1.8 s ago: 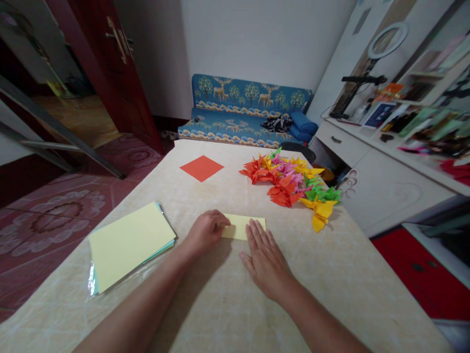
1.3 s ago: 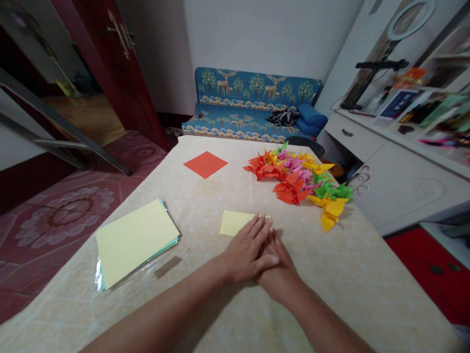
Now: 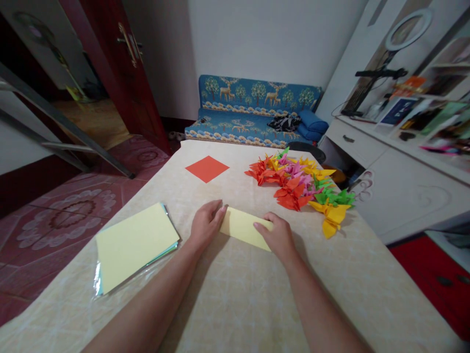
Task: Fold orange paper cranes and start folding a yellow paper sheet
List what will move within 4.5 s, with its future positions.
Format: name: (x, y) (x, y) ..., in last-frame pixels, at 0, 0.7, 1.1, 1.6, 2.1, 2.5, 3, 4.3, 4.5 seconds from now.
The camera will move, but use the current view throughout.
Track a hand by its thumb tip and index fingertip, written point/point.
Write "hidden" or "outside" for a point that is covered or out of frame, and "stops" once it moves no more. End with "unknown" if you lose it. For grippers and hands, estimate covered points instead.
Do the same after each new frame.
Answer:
folded pale yellow paper sheet: (247, 228) (252, 206) (249, 221) (256, 211) (255, 211) (252, 213) (259, 203) (245, 214) (248, 215)
left hand: (225, 208)/(225, 202) (252, 208)/(251, 210) (249, 212)/(253, 218) (242, 206)/(253, 207) (241, 204)/(244, 206) (236, 201)/(236, 201) (249, 209)/(243, 196) (239, 203)/(249, 199) (251, 220)/(251, 201)
right hand: (256, 224)/(260, 224) (263, 213)/(262, 219) (263, 215)/(269, 200) (275, 211)/(272, 212) (275, 212)/(273, 214) (271, 213)/(271, 214) (276, 211)/(279, 216) (252, 226)/(247, 225) (254, 222)/(250, 224)

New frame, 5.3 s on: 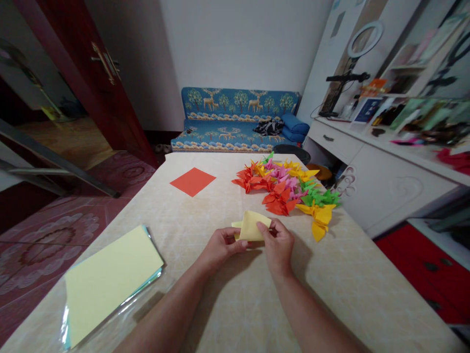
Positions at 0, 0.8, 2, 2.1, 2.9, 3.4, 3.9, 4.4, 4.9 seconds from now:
folded pale yellow paper sheet: (252, 227) (249, 224) (248, 232) stops
left hand: (250, 243)/(253, 236) (244, 232)/(244, 240) (240, 229)/(241, 231) (241, 230)/(242, 232) (241, 230)/(240, 234) (240, 229)/(238, 236) stops
right hand: (260, 223)/(262, 227) (257, 225)/(262, 237) (259, 226)/(261, 230) stops

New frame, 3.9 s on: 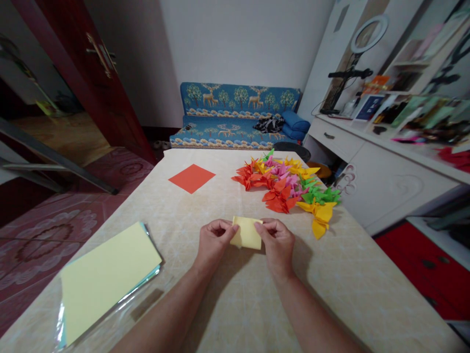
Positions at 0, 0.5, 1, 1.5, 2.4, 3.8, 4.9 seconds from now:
folded pale yellow paper sheet: (247, 232) (248, 232) (248, 232) (246, 234) (241, 223) (242, 219) (237, 257)
left hand: (239, 226)/(233, 234) (240, 227)/(235, 233) (239, 226)/(234, 233) (239, 227)/(234, 224) (244, 229)/(242, 224) (242, 229)/(240, 222) (244, 236)/(246, 237)
right hand: (258, 223)/(261, 230) (259, 223)/(263, 230) (259, 223)/(262, 230) (258, 224)/(267, 223) (257, 221)/(251, 222) (247, 227)/(250, 236) (245, 239)/(251, 246)

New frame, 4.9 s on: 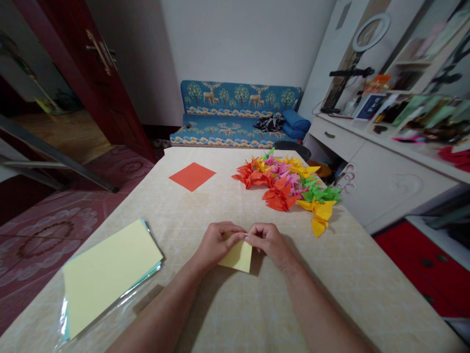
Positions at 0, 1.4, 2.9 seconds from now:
folded pale yellow paper sheet: (237, 254) (242, 238) (248, 240)
left hand: (245, 233)/(246, 234) (233, 221)/(233, 229) (235, 225)/(237, 231)
right hand: (245, 236)/(251, 243) (255, 225)/(257, 231) (252, 223)/(255, 233)

